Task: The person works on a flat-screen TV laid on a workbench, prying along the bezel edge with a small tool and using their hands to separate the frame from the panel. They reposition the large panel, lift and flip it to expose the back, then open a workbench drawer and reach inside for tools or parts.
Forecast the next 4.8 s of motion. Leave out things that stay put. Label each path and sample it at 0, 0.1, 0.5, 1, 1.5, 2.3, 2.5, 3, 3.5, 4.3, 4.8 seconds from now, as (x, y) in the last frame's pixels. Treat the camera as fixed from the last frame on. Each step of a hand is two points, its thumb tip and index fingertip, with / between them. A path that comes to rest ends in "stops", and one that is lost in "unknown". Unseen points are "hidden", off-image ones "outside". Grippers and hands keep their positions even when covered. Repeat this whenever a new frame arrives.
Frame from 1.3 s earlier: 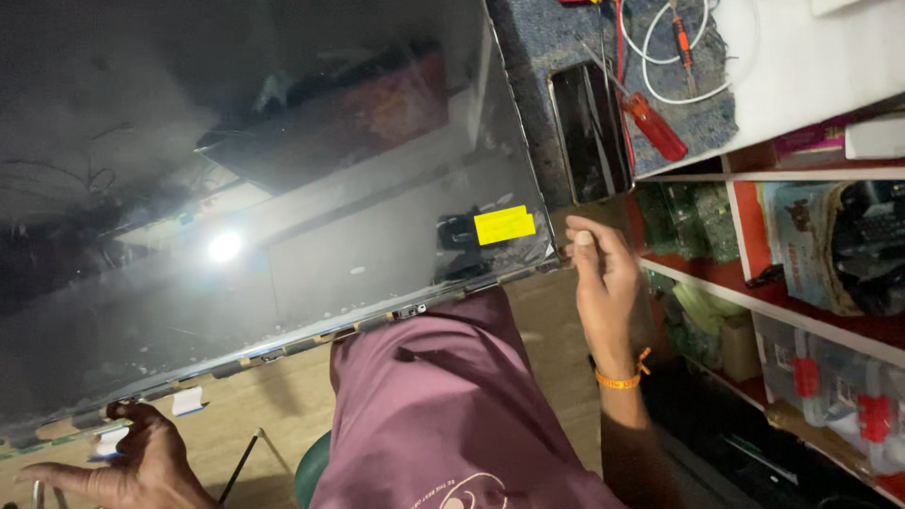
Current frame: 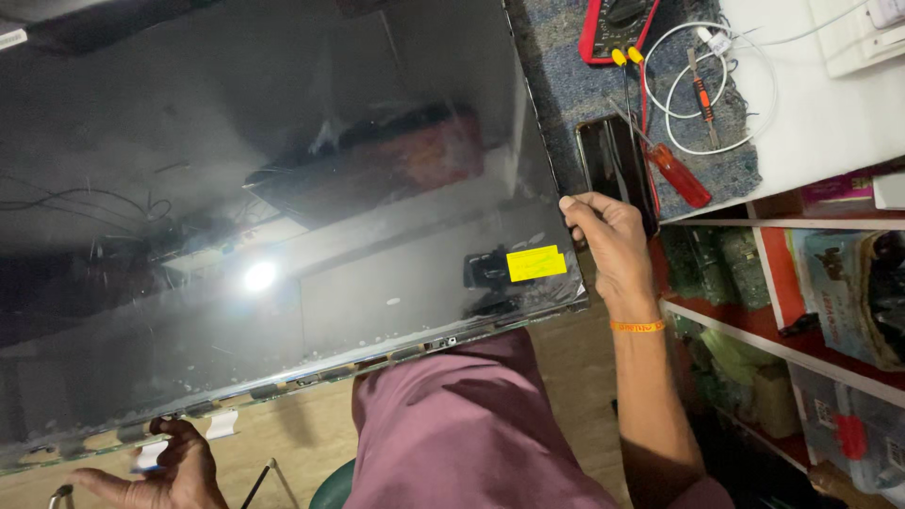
flat-screen TV panel: (240, 191) (243, 189) (246, 188) (214, 198) (144, 224) outside outside outside hidden hidden hidden
left hand: (76, 474)/(124, 452) (73, 473)/(124, 446) (71, 470)/(124, 436) (84, 470)/(136, 446) (123, 449)/(143, 424) (205, 429)/(226, 401) (143, 483)/(162, 458) outside/(118, 503) outside outside outside
right hand: (566, 202)/(562, 210) (564, 203)/(562, 210) (556, 207)/(555, 212) (573, 198)/(564, 207) (607, 195)/(599, 193) (179, 384)/(169, 372) (55, 491)/(41, 484) outside outside outside outside

